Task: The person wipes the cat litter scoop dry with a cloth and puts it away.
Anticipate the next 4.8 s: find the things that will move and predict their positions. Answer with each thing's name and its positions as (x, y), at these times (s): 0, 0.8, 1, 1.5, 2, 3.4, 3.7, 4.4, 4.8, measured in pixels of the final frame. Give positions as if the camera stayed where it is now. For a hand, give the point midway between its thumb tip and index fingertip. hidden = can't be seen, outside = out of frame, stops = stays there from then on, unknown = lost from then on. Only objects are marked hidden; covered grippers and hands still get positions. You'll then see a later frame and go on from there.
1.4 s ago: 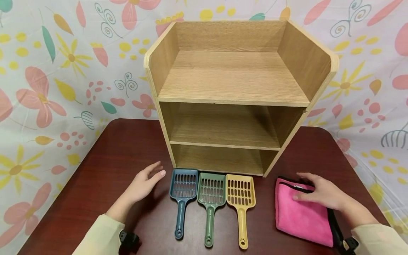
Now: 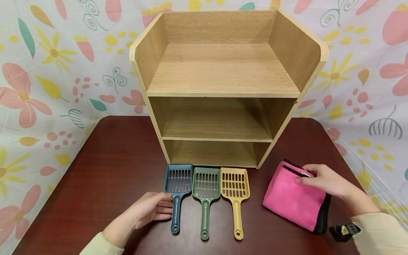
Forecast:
blue litter scoop: (178, 188) (173, 190) (171, 190) (166, 185) (181, 179) (217, 178) (219, 179) (222, 176) (220, 175)
pink cloth with black trim: (298, 197) (295, 188) (294, 187) (293, 184) (282, 183) (241, 179) (246, 179) (248, 177) (247, 174)
left hand: (179, 198) (179, 204) (175, 204) (163, 193) (173, 185) (210, 181) (214, 181) stops
right hand: (304, 181) (312, 175) (310, 176) (307, 174) (297, 172) (249, 177) (250, 163) (251, 164) (250, 158)

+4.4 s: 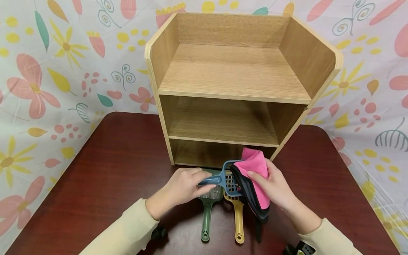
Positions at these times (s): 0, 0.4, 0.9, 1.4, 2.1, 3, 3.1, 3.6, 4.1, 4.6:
blue litter scoop: (227, 178) (225, 177) (228, 187) (232, 203) (226, 192) (230, 193) (230, 190) (227, 182) (227, 177) (230, 173)
pink cloth with black trim: (252, 181) (253, 178) (255, 186) (254, 199) (265, 197) (257, 193) (259, 191) (257, 188) (255, 184) (258, 179)
left hand: (220, 182) (219, 181) (220, 188) (226, 197) (216, 190) (220, 190) (219, 188) (217, 181) (218, 177) (222, 180)
right hand: (256, 168) (256, 162) (247, 172) (236, 187) (251, 181) (242, 178) (246, 177) (251, 168) (262, 165) (271, 165)

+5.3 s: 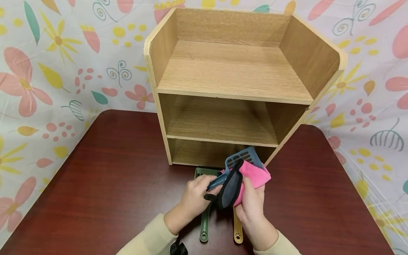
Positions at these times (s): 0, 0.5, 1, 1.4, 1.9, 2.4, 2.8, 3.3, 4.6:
pink cloth with black trim: (242, 183) (253, 176) (244, 180) (242, 183) (248, 179) (253, 175) (243, 180) (241, 182) (237, 183)
right hand: (257, 169) (267, 163) (258, 167) (251, 170) (261, 165) (263, 163) (254, 166) (252, 169) (244, 171)

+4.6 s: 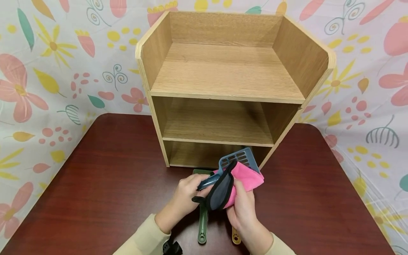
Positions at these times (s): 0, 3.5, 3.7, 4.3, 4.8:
blue litter scoop: (228, 166) (217, 178) stops
pink cloth with black trim: (233, 183) hidden (243, 189) (246, 186) hidden
left hand: (219, 182) (207, 181) stops

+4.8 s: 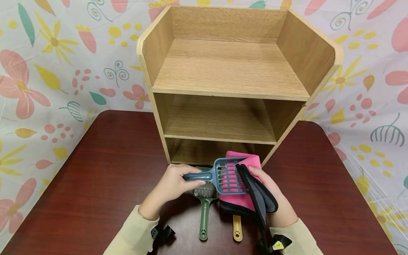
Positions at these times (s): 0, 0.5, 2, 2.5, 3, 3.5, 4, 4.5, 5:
blue litter scoop: (220, 176) (220, 176) (221, 177) (221, 177) (222, 178) (222, 178) (221, 180) (225, 190) (226, 193)
pink cloth with black trim: hidden hidden (248, 185) (249, 183) (248, 183) (248, 183) (255, 179) (252, 189) (245, 185)
left hand: (210, 179) (211, 180) (211, 180) (212, 180) (212, 180) (213, 180) (212, 184) (214, 191) (216, 190)

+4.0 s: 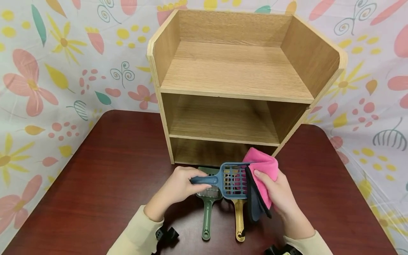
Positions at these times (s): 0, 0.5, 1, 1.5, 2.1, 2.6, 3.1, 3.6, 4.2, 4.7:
blue litter scoop: (226, 181) (229, 190) (230, 193) (230, 188) (233, 194) (232, 181) (236, 166) (243, 162) (238, 168) (234, 170)
pink cloth with black trim: (259, 180) (256, 190) (249, 185) (263, 186) (252, 187) (264, 182) (256, 179) (245, 181) (258, 178) (270, 179)
left hand: (216, 184) (219, 191) (220, 190) (219, 188) (222, 190) (221, 182) (227, 175) (233, 181) (225, 180) (214, 178)
right hand: (259, 169) (244, 178) (235, 176) (252, 176) (240, 177) (261, 167) (264, 160) (252, 165) (269, 158) (275, 165)

